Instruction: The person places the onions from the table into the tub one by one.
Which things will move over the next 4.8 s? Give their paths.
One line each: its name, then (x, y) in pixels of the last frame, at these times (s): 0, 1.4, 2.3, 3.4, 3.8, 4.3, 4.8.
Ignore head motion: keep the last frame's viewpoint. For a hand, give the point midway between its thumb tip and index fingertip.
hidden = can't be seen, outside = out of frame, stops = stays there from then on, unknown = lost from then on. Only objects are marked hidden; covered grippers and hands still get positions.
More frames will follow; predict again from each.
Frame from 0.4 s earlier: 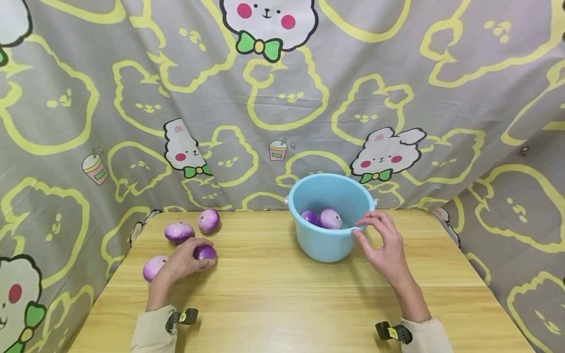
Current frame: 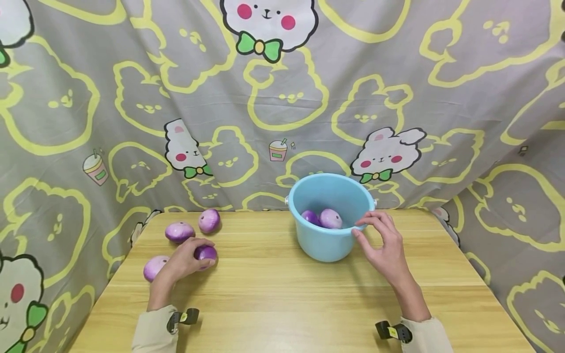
dark purple onion: (205, 256) (205, 245) (205, 236) (211, 226) (214, 223) (220, 218) (223, 217)
left hand: (212, 256) (212, 244) (211, 233) (219, 224) (221, 222) (226, 218) (230, 217)

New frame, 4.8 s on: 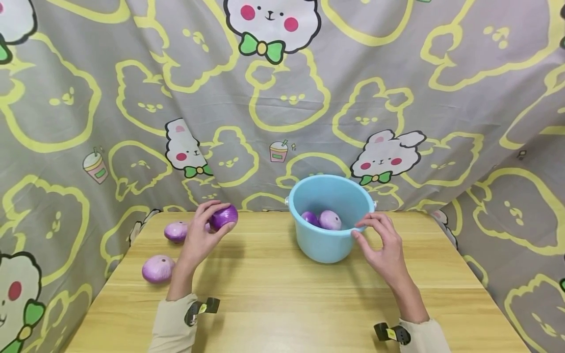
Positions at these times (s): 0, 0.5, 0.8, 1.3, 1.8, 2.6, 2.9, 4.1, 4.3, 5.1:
dark purple onion: (223, 217) (227, 216) (228, 216) (231, 215) (235, 215) (242, 214) (245, 214) (262, 209) (264, 208) (271, 207)
left hand: (230, 217) (234, 217) (235, 217) (239, 216) (243, 215) (249, 213) (253, 213) (271, 208) (272, 207) (280, 208)

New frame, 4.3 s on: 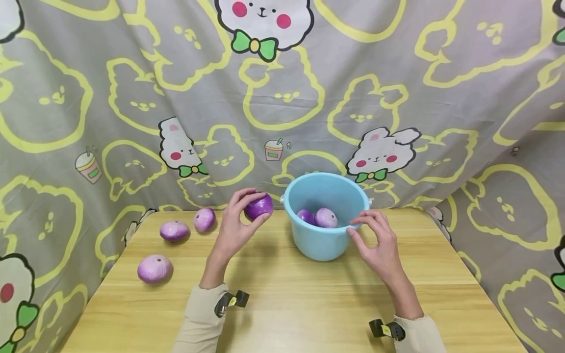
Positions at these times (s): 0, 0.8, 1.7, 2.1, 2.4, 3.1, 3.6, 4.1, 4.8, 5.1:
dark purple onion: (259, 207) (266, 205) (282, 203) (285, 201) (289, 200) (298, 199) (304, 198) (308, 201) (311, 204) (310, 206)
left hand: (267, 206) (275, 206) (291, 205) (294, 203) (298, 203) (306, 202) (313, 202) (316, 204) (318, 207) (319, 208)

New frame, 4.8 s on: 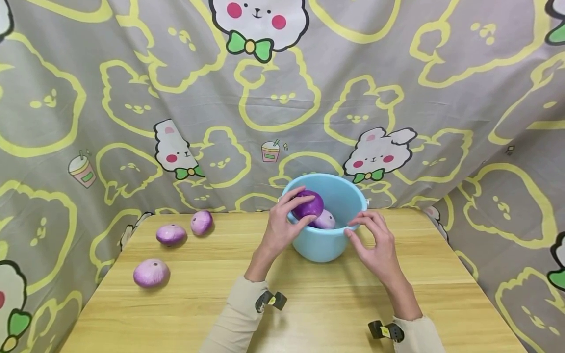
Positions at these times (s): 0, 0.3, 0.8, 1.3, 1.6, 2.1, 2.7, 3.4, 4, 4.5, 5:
dark purple onion: (308, 205) (307, 207) (308, 222) stops
left hand: (316, 208) (316, 209) (313, 212) (306, 213) (301, 214) (288, 213) (272, 210) (254, 207) (244, 209) (235, 208) (227, 208)

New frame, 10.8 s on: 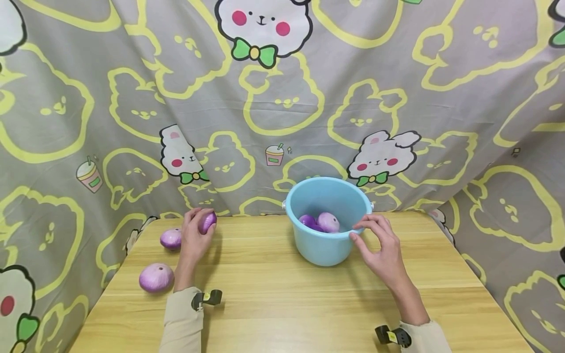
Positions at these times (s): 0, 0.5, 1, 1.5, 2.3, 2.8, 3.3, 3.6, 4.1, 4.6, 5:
purple and white onion: (207, 222) (206, 220) (206, 217) (207, 215) (209, 212) (210, 210) (211, 210) (212, 210) (216, 209) (222, 208) (227, 208)
left hand: (211, 219) (212, 217) (212, 215) (213, 213) (214, 210) (217, 209) (219, 209) (220, 209) (223, 207) (230, 207) (234, 208)

